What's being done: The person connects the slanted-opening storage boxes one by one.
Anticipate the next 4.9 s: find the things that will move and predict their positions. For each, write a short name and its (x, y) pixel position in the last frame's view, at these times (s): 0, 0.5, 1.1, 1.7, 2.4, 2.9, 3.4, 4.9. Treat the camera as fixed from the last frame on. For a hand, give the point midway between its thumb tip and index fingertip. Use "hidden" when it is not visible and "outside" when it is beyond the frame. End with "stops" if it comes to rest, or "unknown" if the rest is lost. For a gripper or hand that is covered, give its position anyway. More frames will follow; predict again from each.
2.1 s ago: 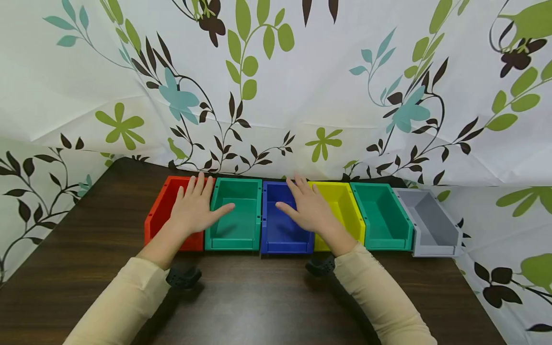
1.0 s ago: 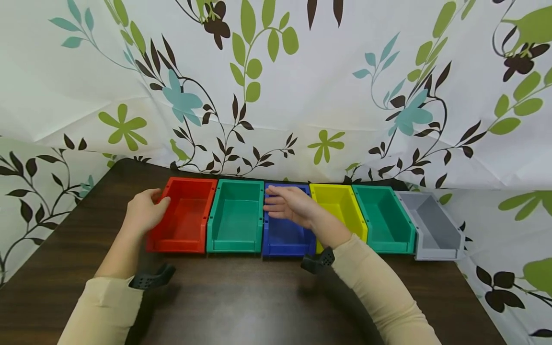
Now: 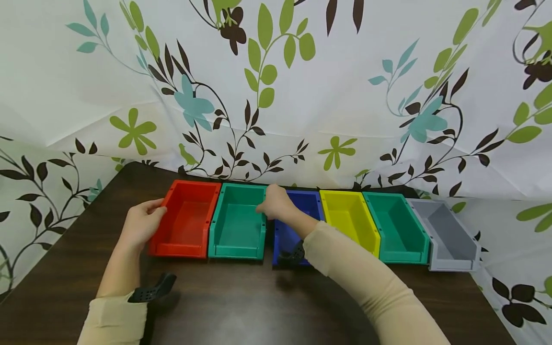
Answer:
green storage bin: (239, 221) (243, 211) (246, 208) (246, 208) (246, 207) (245, 206) (243, 203) hidden
right hand: (259, 209) (263, 195) (267, 193) (268, 191) (268, 186) (259, 180) (235, 185) unknown

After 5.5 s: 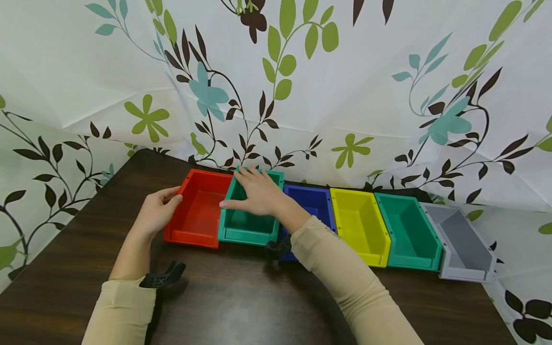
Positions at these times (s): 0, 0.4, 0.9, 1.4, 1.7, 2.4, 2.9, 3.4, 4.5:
left hand: (175, 191) (175, 190) (176, 190) (175, 190) (175, 191) (173, 188) (195, 184) (222, 191) (225, 195)

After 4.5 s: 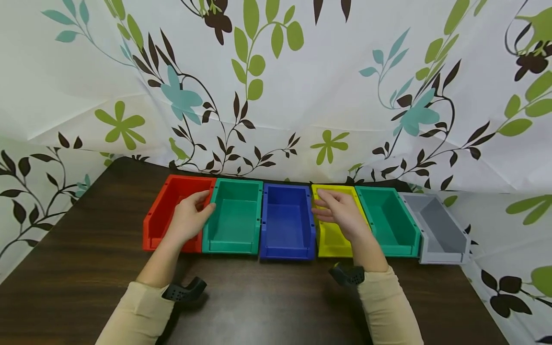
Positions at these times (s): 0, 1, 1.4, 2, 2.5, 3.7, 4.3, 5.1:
blue storage bin: (287, 221) (280, 219) (282, 214) (286, 208) stops
right hand: (316, 191) (299, 205) (303, 201) (307, 197) (308, 197) (304, 189) (265, 198) (258, 201)

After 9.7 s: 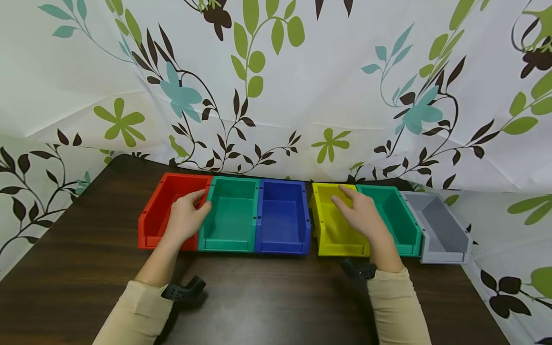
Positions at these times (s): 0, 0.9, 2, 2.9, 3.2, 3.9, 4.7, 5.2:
red storage bin: (175, 212) (158, 207) (140, 206) stops
green storage bin: (230, 215) (213, 211) (200, 209) stops
blue storage bin: (283, 217) (266, 214) (250, 212) stops
yellow storage bin: (341, 219) (341, 219) (310, 216) (310, 214) (310, 215) (310, 207) (308, 205) (306, 205)
left hand: (201, 196) (182, 193) (171, 187) (220, 200) stops
right hand: (336, 191) (356, 189) (330, 192) (329, 199) (330, 200) (331, 193) (330, 190) (327, 190)

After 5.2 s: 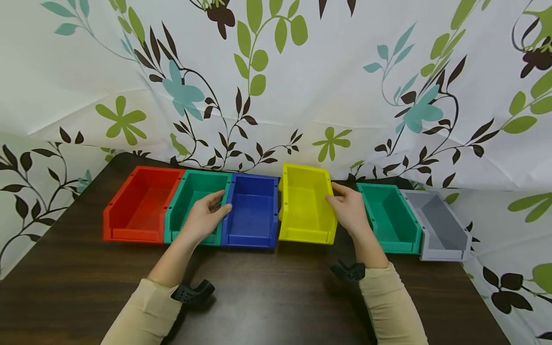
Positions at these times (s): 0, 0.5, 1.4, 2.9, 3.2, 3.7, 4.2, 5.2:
red storage bin: (144, 204) (144, 204) (144, 204) (144, 204) (144, 204) (144, 204) (144, 204) (110, 200)
green storage bin: (198, 207) (198, 207) (198, 207) (198, 207) (198, 207) (198, 207) (198, 207) (164, 203)
blue storage bin: (251, 211) hidden hidden hidden (251, 211) (249, 211) (248, 212) (220, 207)
yellow storage bin: (307, 203) (306, 204) (305, 204) (303, 206) (303, 209) (301, 213) (299, 214) (270, 210)
right hand: (328, 188) (326, 186) (280, 189) (276, 195) (275, 198) (273, 202) (290, 201) (398, 201)

